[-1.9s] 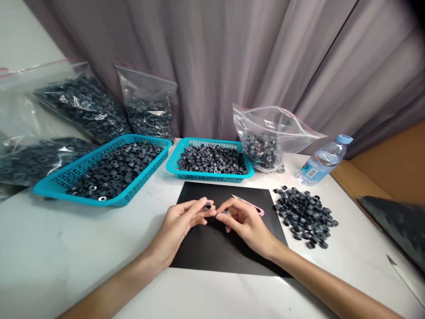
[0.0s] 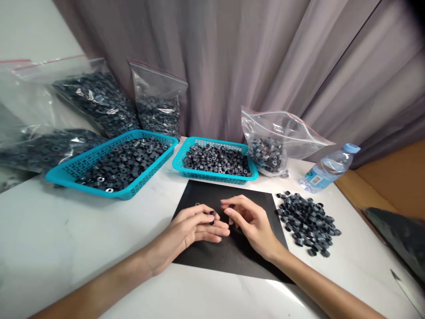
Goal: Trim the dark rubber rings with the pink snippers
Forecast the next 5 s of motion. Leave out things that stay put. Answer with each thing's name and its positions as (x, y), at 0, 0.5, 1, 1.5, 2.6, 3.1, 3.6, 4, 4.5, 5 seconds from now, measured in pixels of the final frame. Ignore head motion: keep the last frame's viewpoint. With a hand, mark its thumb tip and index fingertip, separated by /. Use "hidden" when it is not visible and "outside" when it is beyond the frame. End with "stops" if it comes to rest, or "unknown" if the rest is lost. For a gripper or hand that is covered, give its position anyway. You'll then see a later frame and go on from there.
handful of dark rubber rings: (212, 217) (216, 221) (218, 224) (216, 224) (206, 219) (207, 220) (208, 214) (209, 220) (209, 221) (194, 213)
left hand: (216, 213)/(218, 218) (218, 211)/(223, 219) (215, 210)/(221, 219) (215, 213)/(222, 218) (207, 205)/(214, 213) (209, 204)/(219, 212) (215, 213)/(218, 206) (211, 207)/(219, 212) (209, 208)/(218, 212) (203, 196)/(206, 207)
right hand: (229, 211)/(222, 205) (232, 215)/(227, 205) (225, 235)/(218, 222) (227, 235)/(221, 217) (229, 219)/(221, 213) (225, 219)/(217, 213) (225, 217)/(219, 207) (224, 216)/(221, 210) (222, 219)/(214, 209) (225, 212)/(220, 206)

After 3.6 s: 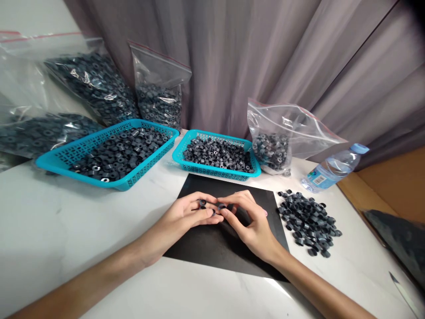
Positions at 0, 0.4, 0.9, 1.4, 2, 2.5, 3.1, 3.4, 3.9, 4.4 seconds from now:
handful of dark rubber rings: (208, 208) (209, 215) (209, 216) (194, 206) (188, 198) (189, 208) (199, 223) (200, 223) (202, 222) (201, 218)
left hand: (216, 208)/(219, 201) (212, 202)/(219, 207) (210, 202)/(218, 207) (203, 190)/(206, 201) (192, 190)/(195, 199) (201, 191)/(207, 202) (216, 207)/(216, 221) (216, 209)/(219, 217) (217, 207)/(222, 218) (211, 199)/(219, 218)
right hand: (225, 212)/(219, 202) (225, 212)/(222, 205) (222, 214)/(215, 204) (225, 208)/(220, 201) (212, 229)/(198, 209) (227, 215)/(220, 212) (224, 222)/(218, 212) (226, 219)/(220, 210) (226, 215)/(217, 205) (229, 211)/(226, 208)

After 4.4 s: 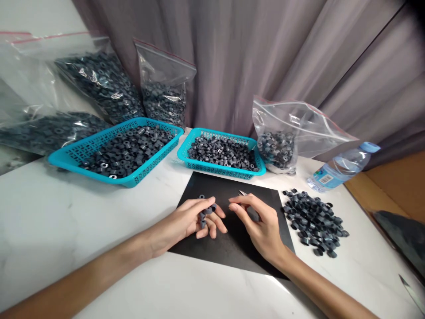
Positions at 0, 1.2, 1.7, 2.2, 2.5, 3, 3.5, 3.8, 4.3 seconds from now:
handful of dark rubber rings: (206, 214) (207, 218) (182, 188) (178, 186) (187, 202) (202, 220) (203, 223) (203, 223) (202, 219)
left hand: (216, 196)/(224, 215) (213, 200)/(223, 219) (193, 176)/(188, 185) (188, 176)/(189, 185) (198, 181)/(202, 196) (215, 199)/(218, 222) (221, 207)/(220, 224) (220, 206)/(227, 218) (216, 198)/(227, 216)
right hand: (234, 208)/(231, 205) (222, 224)/(212, 206) (227, 209)/(218, 209) (202, 206)/(186, 199) (217, 208)/(209, 201) (226, 217)/(216, 204) (227, 217)/(227, 204) (233, 215)/(231, 206) (233, 216)/(229, 210)

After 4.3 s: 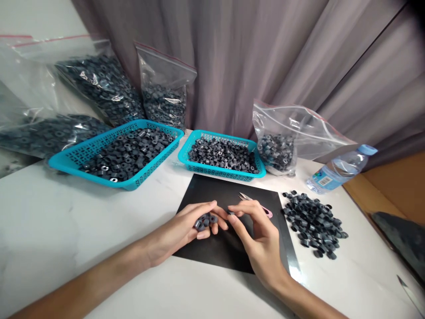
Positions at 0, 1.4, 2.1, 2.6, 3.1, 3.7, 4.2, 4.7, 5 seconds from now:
handful of dark rubber rings: (205, 222) (191, 204) (194, 207) (202, 214) (201, 214) (205, 217) (208, 219) (208, 222) (210, 224)
left hand: (218, 200)/(229, 219) (200, 187)/(212, 193) (203, 191)/(215, 199) (212, 199)/(220, 207) (221, 210)/(224, 212) (221, 206)/(225, 212) (219, 205)/(226, 215) (219, 207)/(221, 216) (220, 210)/(222, 218)
right hand: (234, 219)/(231, 213) (208, 252)/(198, 225) (217, 236)/(211, 233) (227, 223)/(224, 218) (230, 219)/(220, 210) (238, 211)/(235, 205) (234, 215)/(233, 209) (226, 224)/(221, 224) (229, 220)/(223, 221)

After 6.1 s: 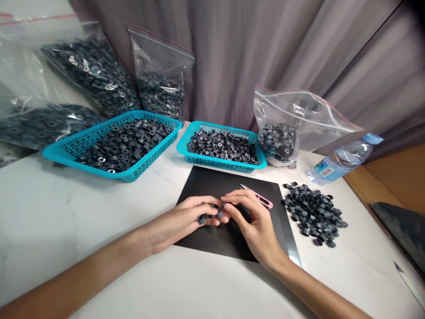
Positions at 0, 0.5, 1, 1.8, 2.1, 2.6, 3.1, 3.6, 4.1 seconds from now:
handful of dark rubber rings: (210, 215) (214, 214) (203, 207) (203, 207) (207, 212) (200, 206) (206, 203) (211, 211) (210, 217)
single dark rubber ring: hidden (221, 237) (221, 237) (221, 237) (221, 237) (221, 237) (230, 209) (233, 205) (231, 205)
left hand: (220, 209)/(231, 207) (221, 209)/(227, 207) (213, 198)/(221, 201) (214, 193)/(221, 203) (220, 198)/(223, 208) (211, 194)/(219, 200) (221, 204)/(225, 203) (221, 202)/(228, 206) (222, 203)/(229, 208)
right hand: (229, 206)/(222, 202) (228, 209)/(217, 199) (236, 203)/(232, 192) (234, 206)/(230, 208) (231, 213)/(224, 212) (219, 239)/(220, 231) (233, 214)/(231, 208) (238, 212)/(237, 206) (237, 212)/(234, 206)

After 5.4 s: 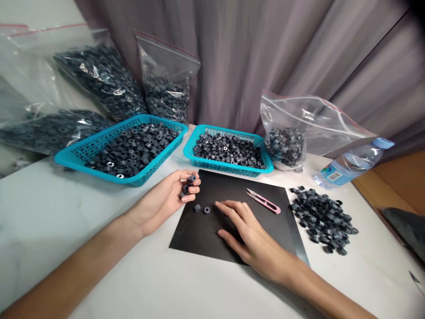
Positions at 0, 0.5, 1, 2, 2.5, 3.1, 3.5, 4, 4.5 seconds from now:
handful of dark rubber rings: (187, 186) (183, 192) (206, 206) (207, 205) (206, 205) (204, 207) (206, 206) (206, 211) (207, 210)
left hand: (196, 177)/(197, 176) (193, 181)/(185, 185) (215, 187)/(216, 199) (213, 187)/(217, 197) (212, 186)/(219, 197) (211, 187)/(215, 201) (215, 188)/(216, 201) (217, 195)/(219, 205) (221, 190)/(220, 204)
right hand: (225, 233)/(216, 204) (207, 208)/(203, 209) (220, 200)/(216, 196) (219, 200)/(215, 193) (219, 199)/(215, 192) (221, 199)/(216, 189) (219, 200)/(217, 202) (222, 198)/(212, 195) (231, 189)/(223, 188)

